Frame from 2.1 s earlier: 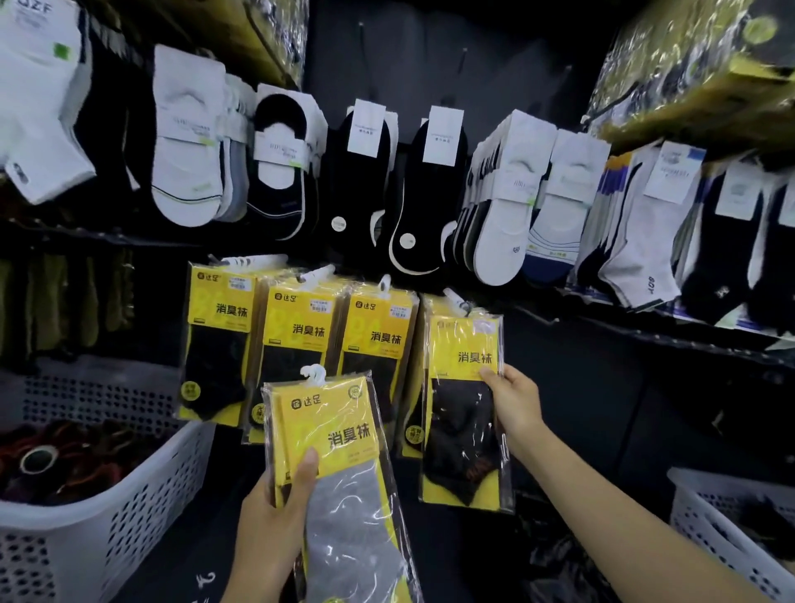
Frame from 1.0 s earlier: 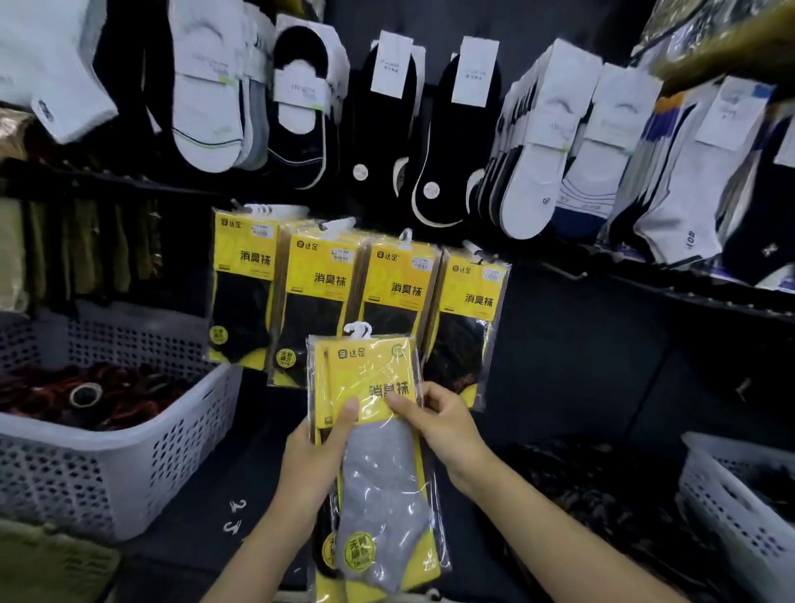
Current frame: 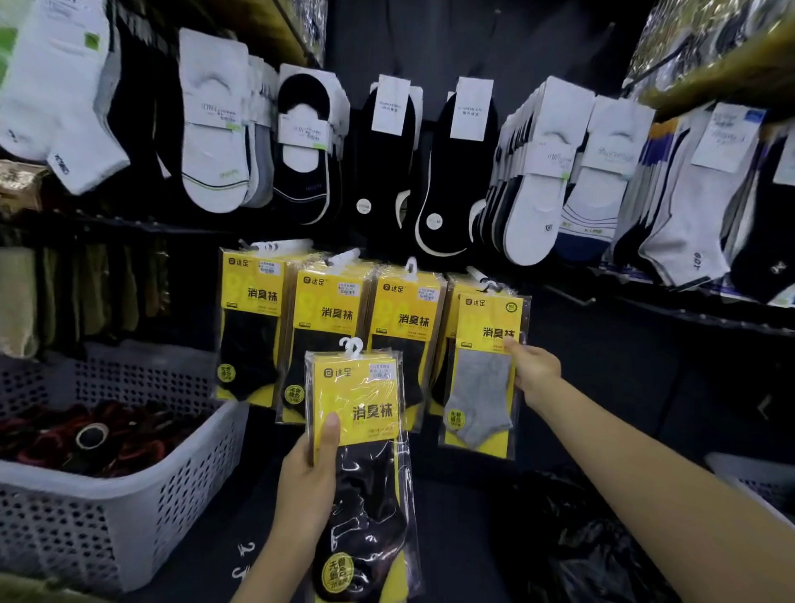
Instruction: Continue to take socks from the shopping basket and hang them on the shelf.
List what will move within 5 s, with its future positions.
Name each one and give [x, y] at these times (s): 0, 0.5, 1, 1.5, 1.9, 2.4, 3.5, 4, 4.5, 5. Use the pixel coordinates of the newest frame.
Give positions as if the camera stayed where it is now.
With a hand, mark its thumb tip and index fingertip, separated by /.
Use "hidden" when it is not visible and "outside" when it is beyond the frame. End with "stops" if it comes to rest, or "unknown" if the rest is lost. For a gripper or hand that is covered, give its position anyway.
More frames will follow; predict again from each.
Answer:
yellow pack of gray socks: [484, 373] [482, 356] [482, 356] hidden hidden hidden hidden hidden hidden hidden
yellow pack of black socks: [360, 479] [393, 511] [500, 448] [480, 378] [483, 347] [483, 347] hidden hidden hidden hidden
yellow pack of black socks: hidden hidden [370, 486] [374, 461] [401, 493] [509, 445] [485, 363] [485, 363] hidden hidden
yellow pack of black socks with yellow lettering: hidden hidden [308, 391] [311, 379] [343, 399] [360, 459] [408, 485] [501, 398] [480, 370] [460, 342]
left hand: [333, 416]/[349, 417] [368, 427]/[376, 427] [333, 417]/[341, 439] [338, 405]/[339, 422] [375, 425]/[365, 419] [342, 418]/[350, 423] [400, 438]/[405, 431] [444, 441]/[444, 420] [443, 457]/[434, 435] outside
right hand: [503, 342]/[504, 351] [404, 428]/[415, 434] [522, 388]/[522, 397] [501, 344]/[505, 349] [449, 401]/[446, 407] [525, 384]/[528, 384] [436, 431]/[422, 440] [533, 361]/[535, 381] [508, 385]/[512, 390] outside

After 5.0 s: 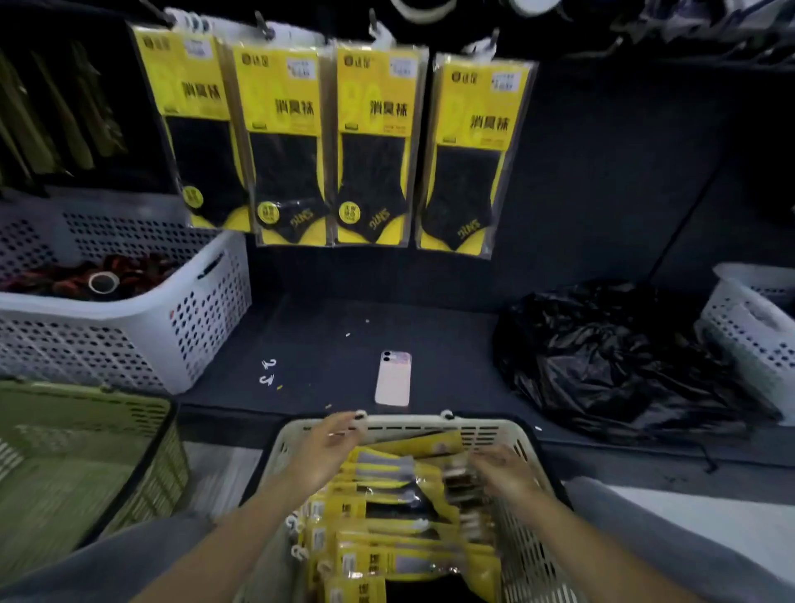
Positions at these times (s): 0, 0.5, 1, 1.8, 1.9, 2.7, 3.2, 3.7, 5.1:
yellow pack of plain black socks: [416, 582] outside [403, 526] [429, 275] [436, 271] [486, 178] [468, 160] [482, 80] hidden
yellow pack of gray socks: hidden hidden hidden [373, 232] [378, 229] [346, 211] [368, 227] [461, 219] [496, 62]
yellow pack of gray lettered socks: hidden hidden hidden hidden hidden [273, 124] [305, 145] [362, 215] [453, 215]
left hand: [362, 429]/[357, 415] [360, 577]/[353, 526] [349, 493]/[309, 457] [433, 279]/[412, 264] [437, 272]/[416, 256] [300, 151]/[298, 199] [330, 170]/[341, 190] [336, 159]/[353, 209] [417, 186]/[436, 191]
right hand: [465, 456]/[473, 460] [449, 595]/[451, 549] [438, 532]/[438, 506] [453, 239]/[461, 223] [454, 220]/[454, 224] [507, 125]/[503, 120] [484, 177]/[479, 187] [499, 175]/[491, 174] [484, 175]/[485, 190]

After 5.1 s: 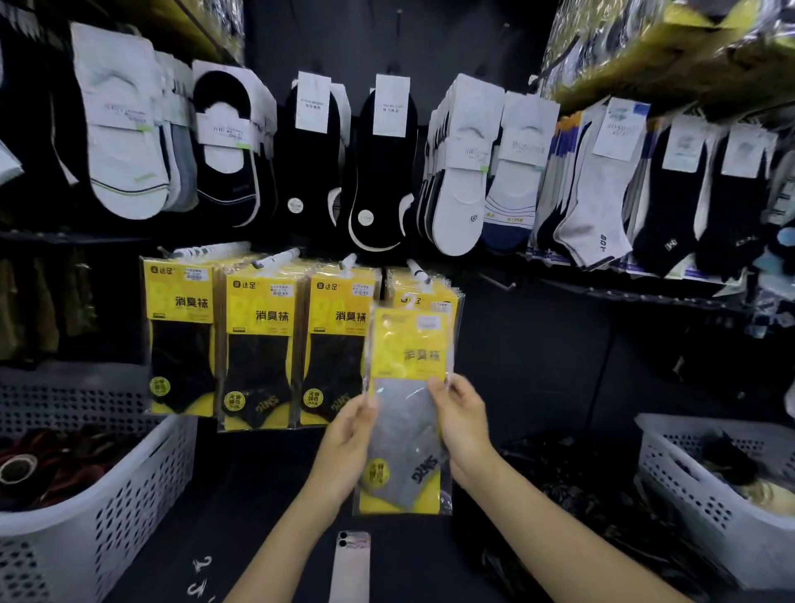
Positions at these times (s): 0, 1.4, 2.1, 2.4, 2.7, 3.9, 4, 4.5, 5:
yellow pack of gray lettered socks: [407, 410] [412, 370] [412, 370] [412, 370] [412, 370] [412, 370] [412, 370] hidden hidden
yellow pack of plain black socks: hidden outside outside outside [466, 575] [460, 410] [441, 386] [415, 355] [504, 239]
yellow pack of white socks: hidden hidden hidden hidden hidden [290, 433] [280, 430] [246, 419] [328, 437]
left hand: [377, 399]/[392, 394] outside outside outside [410, 523]/[412, 509] [288, 400]/[287, 391] [272, 398]/[271, 391] [239, 388]/[240, 379] [325, 404]/[325, 393]
right hand: [431, 378]/[432, 392] outside outside [480, 588]/[475, 589] [478, 513]/[442, 511] [468, 356]/[466, 352] [455, 336]/[451, 335] [434, 331]/[433, 329] [395, 373]/[390, 372]

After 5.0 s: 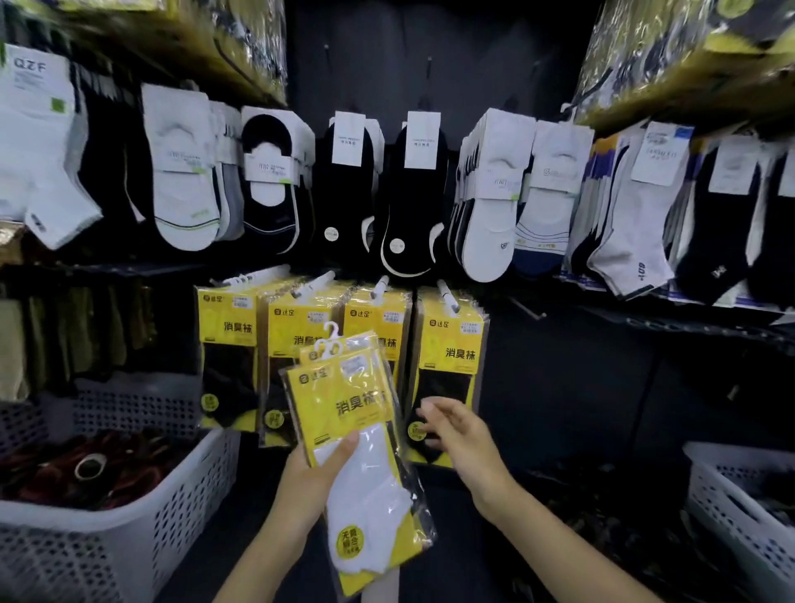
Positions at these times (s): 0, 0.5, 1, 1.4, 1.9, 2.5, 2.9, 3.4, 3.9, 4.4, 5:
yellow pack of white socks: [358, 466] [493, 457] [557, 407] [523, 394] [542, 345] [542, 345] hidden hidden hidden hidden hidden
yellow pack of black socks: hidden [515, 435] [516, 359] [508, 365] [606, 414] [589, 385] [547, 379] [594, 340] [594, 340] hidden hidden
yellow pack of gray lettered socks: hidden hidden hidden hidden [462, 371] [437, 405] [441, 410] [491, 434] [545, 413] [521, 395] [517, 382]
left hand: [356, 433]/[356, 422] [440, 387]/[445, 386] [429, 347]/[435, 350] [427, 357]/[428, 354] [506, 398]/[491, 393] [428, 369]/[440, 377] [430, 370]/[441, 384] [493, 395]/[491, 421] [529, 375]/[513, 360] [507, 391]/[484, 376] outside
right hand: [423, 405]/[418, 402] [505, 399]/[505, 412] [567, 366]/[564, 370] [552, 390]/[552, 396] [521, 382]/[520, 371] [569, 343]/[560, 335] [539, 350]/[538, 356] [528, 368]/[512, 375] [572, 362]/[569, 364] [545, 372]/[551, 375] outside

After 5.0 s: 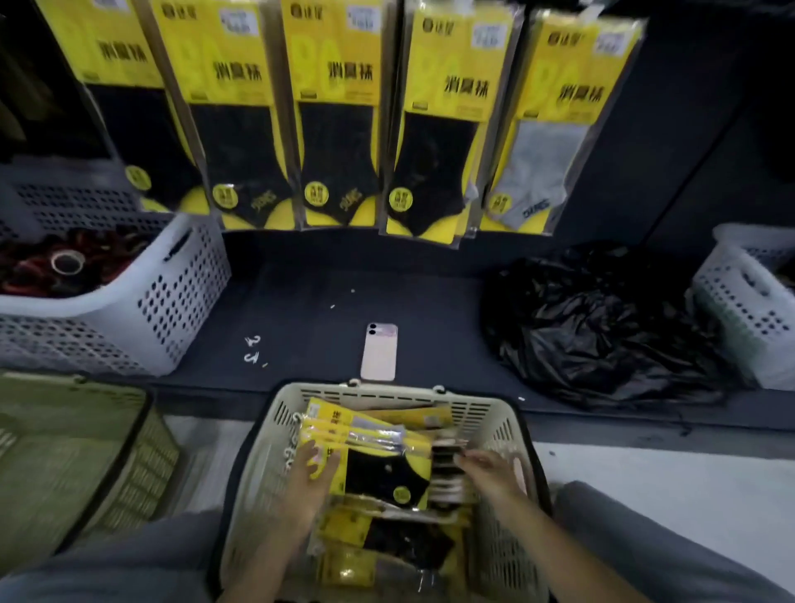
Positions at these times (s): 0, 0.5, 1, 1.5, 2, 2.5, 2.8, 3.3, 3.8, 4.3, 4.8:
yellow pack of black socks with small emblem: [369, 470] [366, 478] [387, 483] [379, 380] [408, 298] [396, 196] [392, 174] [399, 181] [428, 194] [414, 175] [404, 185]
yellow pack of gray lettered socks: hidden hidden hidden [433, 326] [517, 259] [578, 201] [549, 163] [541, 116] [615, 45] [615, 45] hidden
yellow pack of gray lettered socks: hidden hidden hidden hidden hidden [475, 147] [467, 109] [465, 117] [534, 159] [599, 178] [548, 142]
left hand: [337, 456]/[323, 443] [333, 462]/[315, 461] [365, 464]/[372, 484] [387, 369]/[390, 373] [431, 280]/[421, 259] [420, 162]/[407, 151] [409, 132]/[395, 127] [408, 133]/[397, 125] [448, 140]/[434, 124] [432, 119]/[404, 99] [421, 132]/[388, 100]
right hand: [454, 464]/[460, 463] [398, 476]/[415, 460] [407, 451]/[414, 445] [442, 412]/[432, 390] [527, 222]/[484, 217] [631, 133]/[611, 130] [593, 93]/[577, 93] [579, 122]/[588, 131] [536, 110]/[510, 107] [643, 116]/[622, 118] [578, 122]/[575, 137]

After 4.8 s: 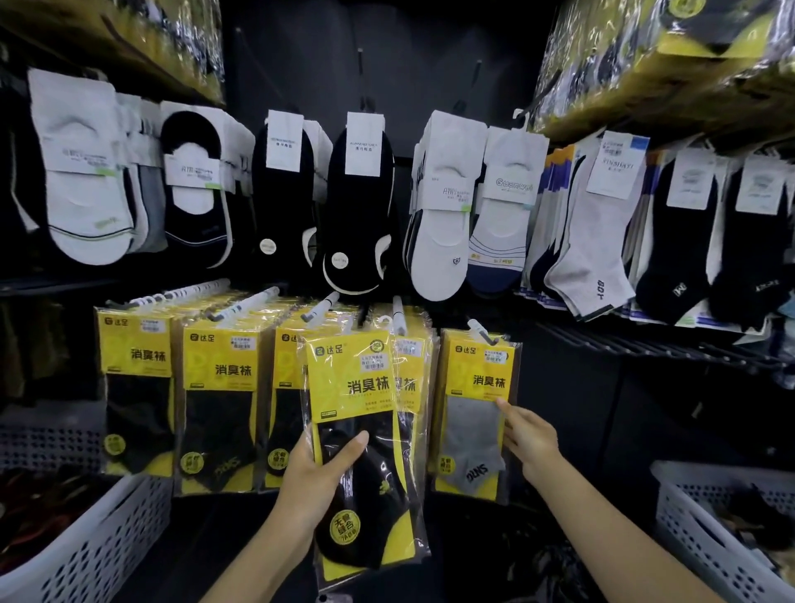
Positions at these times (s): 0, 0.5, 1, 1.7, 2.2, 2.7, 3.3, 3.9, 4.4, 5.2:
yellow pack of black socks with small emblem: [358, 454] [389, 467] [359, 451] [366, 444] [427, 472] [504, 461] [475, 417] [460, 496] stops
yellow pack of gray lettered socks: [475, 416] [490, 376] [490, 376] hidden hidden hidden hidden hidden hidden hidden
yellow pack of black socks: [410, 429] [452, 463] [526, 498] [476, 421] [505, 401] [505, 401] hidden hidden hidden hidden
left hand: [366, 433]/[344, 404] [392, 448]/[382, 441] [364, 425]/[348, 416] [373, 425]/[360, 422] [440, 453]/[430, 438] [495, 433]/[461, 394] [457, 454]/[432, 426] outside outside outside
right hand: [494, 402]/[494, 412] [457, 398]/[444, 396] [536, 411]/[532, 411] [498, 387]/[504, 394] [479, 394]/[463, 395] [530, 393]/[522, 388] [507, 422]/[513, 420] outside outside outside

